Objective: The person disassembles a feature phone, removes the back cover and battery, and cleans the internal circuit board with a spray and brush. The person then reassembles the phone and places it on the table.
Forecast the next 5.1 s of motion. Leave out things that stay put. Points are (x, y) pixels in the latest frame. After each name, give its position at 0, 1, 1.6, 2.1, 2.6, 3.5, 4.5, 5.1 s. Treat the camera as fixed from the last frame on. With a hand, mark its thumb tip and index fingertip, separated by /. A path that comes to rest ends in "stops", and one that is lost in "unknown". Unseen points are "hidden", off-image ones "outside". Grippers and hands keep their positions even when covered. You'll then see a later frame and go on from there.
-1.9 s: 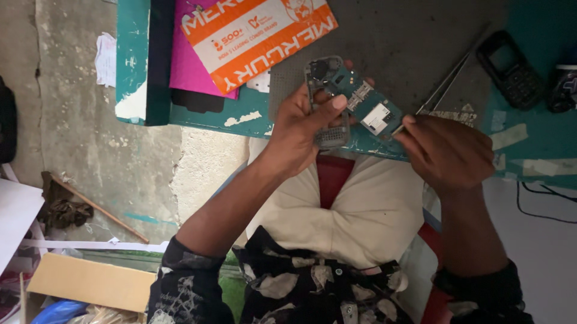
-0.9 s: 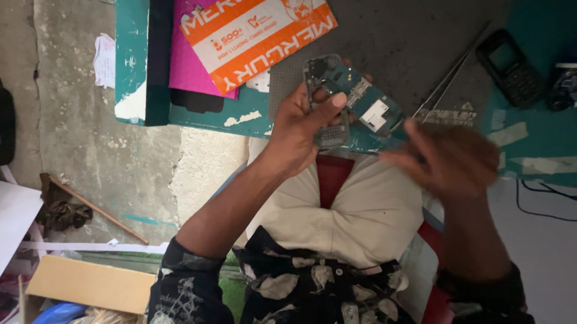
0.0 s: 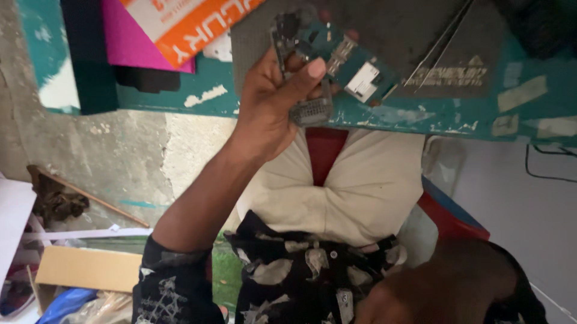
green phone circuit board: (349, 65) (351, 66) (350, 68) (350, 67) (351, 70) (350, 74) (344, 77) (341, 75)
long metal tweezers: (442, 39) (442, 39) (442, 39) (442, 39) (442, 39) (442, 39) (442, 39) outside
small metal shield with white label: (363, 81) (366, 84) (365, 86) (365, 83) (364, 86) (363, 91) (355, 94) (351, 92)
left hand: (316, 66)/(319, 34) (335, 87)/(328, 31) (333, 87)/(329, 30) (332, 88)/(325, 27) (332, 90)/(326, 30) (332, 91)/(331, 28) (322, 84)/(322, 47) (318, 82)/(318, 46)
right hand: outside outside outside outside outside (355, 169)/(388, 137) (399, 124)/(464, 61) (403, 87)/(457, 26)

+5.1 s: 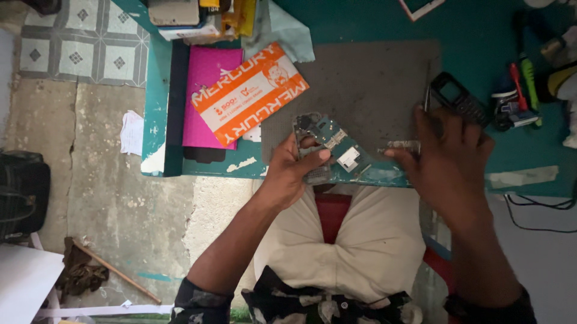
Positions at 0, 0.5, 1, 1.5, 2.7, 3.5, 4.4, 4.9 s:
green phone circuit board: (341, 148) (341, 139) (353, 133) (392, 108) (387, 111) (387, 109) (391, 109) (395, 111)
gray phone housing frame: (312, 148) (314, 142) (315, 143) (316, 147) (318, 151) (317, 151) (320, 153) (320, 158)
small metal shield with white label: (349, 158) (350, 151) (360, 144) (390, 124) (386, 129) (386, 127) (389, 128) (392, 130)
left hand: (325, 152)/(324, 130) (329, 146)/(328, 126) (332, 146)/(333, 126) (324, 142)/(328, 121) (327, 142)/(334, 118) (327, 143)/(334, 120) (327, 142)/(338, 121) (312, 134)/(337, 135)
right hand: (389, 155)/(418, 115) (358, 169)/(367, 123) (369, 152)/(369, 130) (397, 131)/(404, 109) (393, 137)/(402, 111) (394, 134)/(401, 110) (397, 136)/(405, 114) (400, 139)/(407, 120)

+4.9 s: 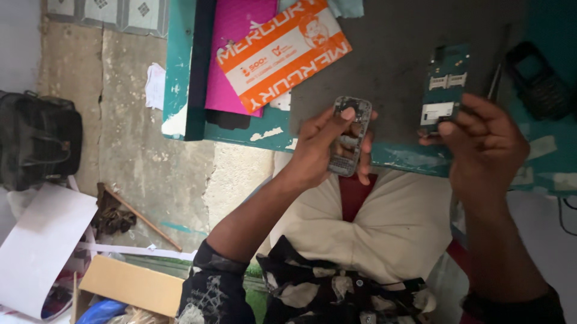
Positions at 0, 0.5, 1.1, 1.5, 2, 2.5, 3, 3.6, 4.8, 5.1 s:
green phone circuit board: (444, 90) (448, 90) (450, 91) (449, 94) (457, 102) (382, 162) (378, 177) (377, 211) (379, 182) (381, 183)
gray phone housing frame: (348, 136) (351, 134) (354, 136) (353, 125) (374, 71) (357, 78) stops
long metal tweezers: (496, 79) (496, 79) (496, 79) (496, 79) (496, 79) (496, 79) (496, 79) (491, 103) (502, 272) (503, 259)
small metal shield with white label: (437, 112) (442, 112) (443, 114) (440, 115) (443, 120) (390, 176) (395, 186) (399, 217) (402, 189) (402, 190)
left hand: (345, 111)/(372, 114) (347, 110)/(372, 115) (350, 112)/(375, 120) (356, 106)/(369, 104) (388, 70)/(388, 48) (388, 195)/(410, 129) (379, 200)/(396, 143) (378, 235)/(394, 183) (383, 210)/(387, 149) (380, 207)/(389, 157)
right hand: (444, 124)/(458, 102) (449, 124)/(464, 98) (451, 125)/(464, 99) (451, 128)/(465, 101) (460, 138)/(473, 111) (414, 180)/(406, 158) (471, 129)/(490, 118) (507, 135)/(509, 131) (481, 280)/(489, 252) (512, 266)/(498, 237)

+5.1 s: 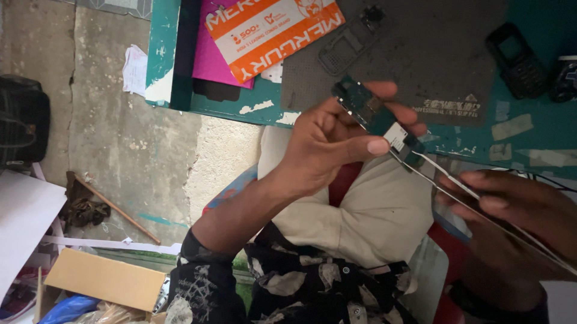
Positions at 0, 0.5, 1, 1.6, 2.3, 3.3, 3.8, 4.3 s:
green phone circuit board: (378, 121) (382, 125) (384, 128) (382, 123) (379, 136) (376, 112) (362, 68) (352, 64)
long metal tweezers: (487, 214) (471, 210) (466, 219) (502, 213) (483, 97) (529, 97) (455, 46) (431, 34)
small metal shield with white label: (396, 137) (399, 134) (402, 139) (431, 138) (438, 45) (431, 27) stops
left hand: (376, 144)/(386, 95) (380, 143)/(391, 102) (384, 150)/(396, 102) (382, 146)/(393, 93) (376, 165)/(394, 102) (363, 139)/(388, 81) (355, 82)/(373, 50) (342, 74)/(368, 48)
right hand: (495, 219)/(483, 192) (468, 225)/(459, 198) (434, 210)/(443, 190) (470, 206)/(474, 186) (471, 81)/(477, 76) (490, 98)/outside (433, 83)/(471, 35) (422, 76)/(417, 53)

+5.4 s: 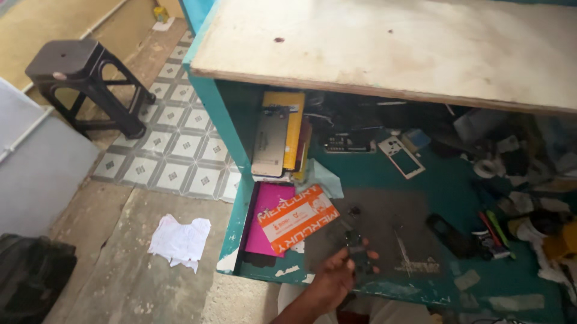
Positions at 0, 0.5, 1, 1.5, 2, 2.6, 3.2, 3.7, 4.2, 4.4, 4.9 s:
green phone circuit board: (358, 253) (363, 255) (368, 273) (368, 277) (367, 281) (368, 284) (370, 289) (374, 290) stops
clear spray bottle: hidden hidden hidden (480, 287) (483, 290) (495, 295) outside outside outside stops
left hand: (353, 260)/(365, 243) (356, 261)/(369, 245) (364, 280)/(374, 260) (363, 282)/(372, 261) (362, 288)/(370, 265) (363, 292)/(371, 268) (368, 303)/(374, 271) (377, 309)/(376, 272) stops
right hand: (416, 90)/(424, 61) (404, 74)/(436, 20) unknown

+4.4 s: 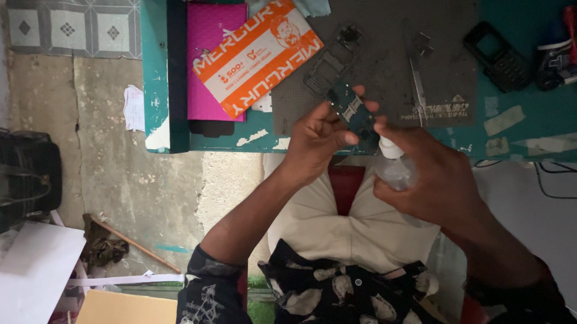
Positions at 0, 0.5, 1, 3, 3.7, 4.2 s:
green phone circuit board: (354, 114) (355, 115) (352, 113) (339, 118) (346, 116) (357, 115)
left hand: (358, 138)/(360, 90) (357, 138)/(359, 91) (353, 133)/(354, 86) (336, 137)/(345, 95) (341, 137)/(354, 92) (352, 135)/(364, 91)

